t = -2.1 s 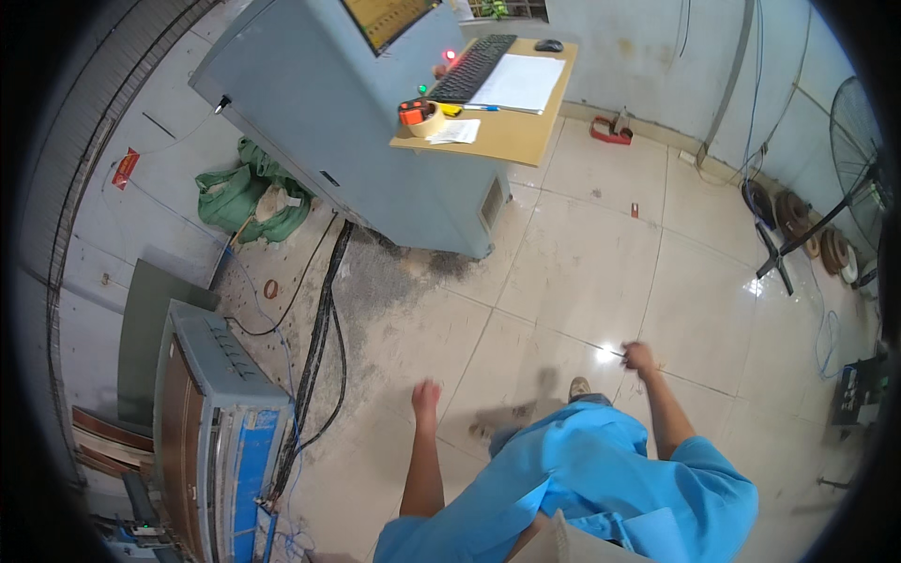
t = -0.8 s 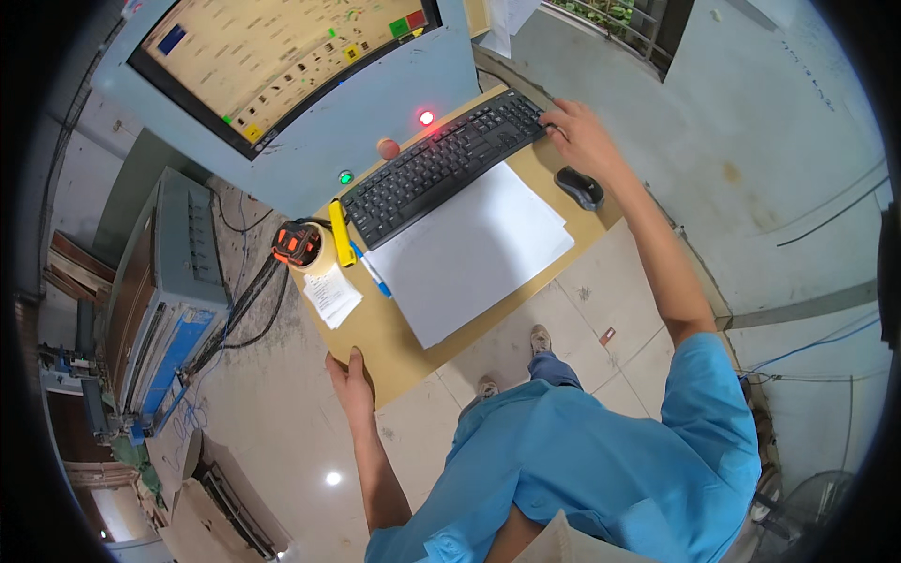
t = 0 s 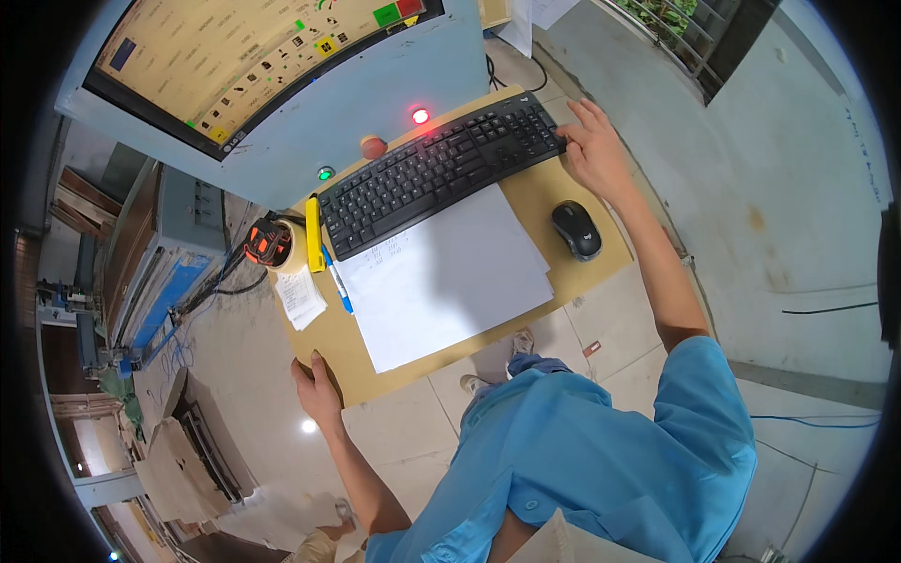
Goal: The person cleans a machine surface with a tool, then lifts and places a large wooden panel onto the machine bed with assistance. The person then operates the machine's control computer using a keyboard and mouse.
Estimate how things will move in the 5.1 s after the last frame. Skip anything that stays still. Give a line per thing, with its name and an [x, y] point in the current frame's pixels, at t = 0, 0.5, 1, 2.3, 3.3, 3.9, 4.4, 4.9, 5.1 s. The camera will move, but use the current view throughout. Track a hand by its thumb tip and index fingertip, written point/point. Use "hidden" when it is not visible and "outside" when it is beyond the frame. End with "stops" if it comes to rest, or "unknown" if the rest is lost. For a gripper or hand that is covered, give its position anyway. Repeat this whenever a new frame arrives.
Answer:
right hand: [571, 145]/[559, 131] [562, 140]/[545, 128] [549, 148]/[532, 133] [562, 222]/[572, 194] [530, 163]/[517, 151] [568, 160]/[563, 139] [550, 129]/[540, 119] [556, 116]/[545, 109] [554, 123]/[543, 118]

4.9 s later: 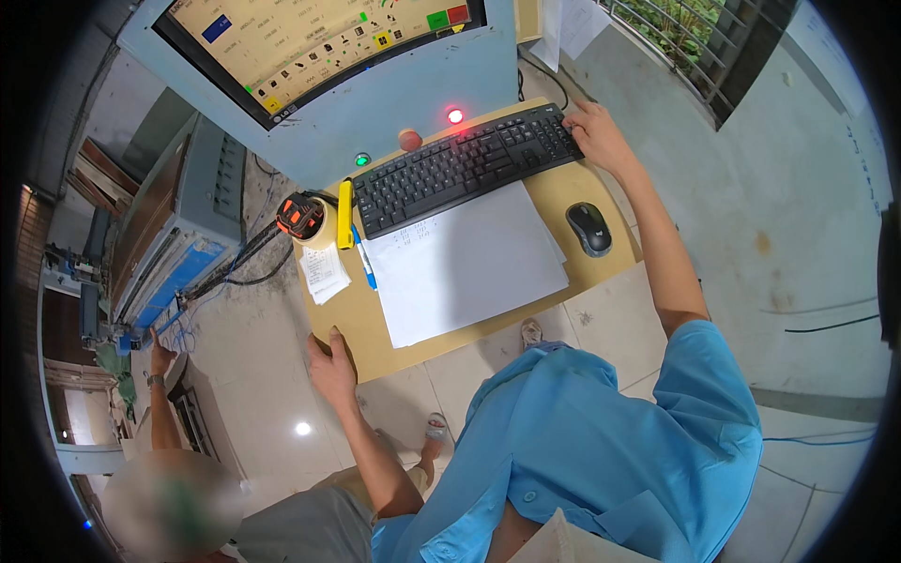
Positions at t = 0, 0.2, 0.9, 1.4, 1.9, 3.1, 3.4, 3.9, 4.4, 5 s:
left hand: [333, 331]/[312, 333] [332, 332]/[312, 333] [332, 331]/[313, 333] [333, 332]/[315, 333] [341, 327]/[324, 331] [343, 319]/[328, 324] stops
right hand: [577, 127]/[567, 121] [574, 133]/[565, 128] [568, 140]/[557, 133] [584, 159]/[572, 145] [602, 184]/[607, 158] [581, 225]/[583, 200] stops

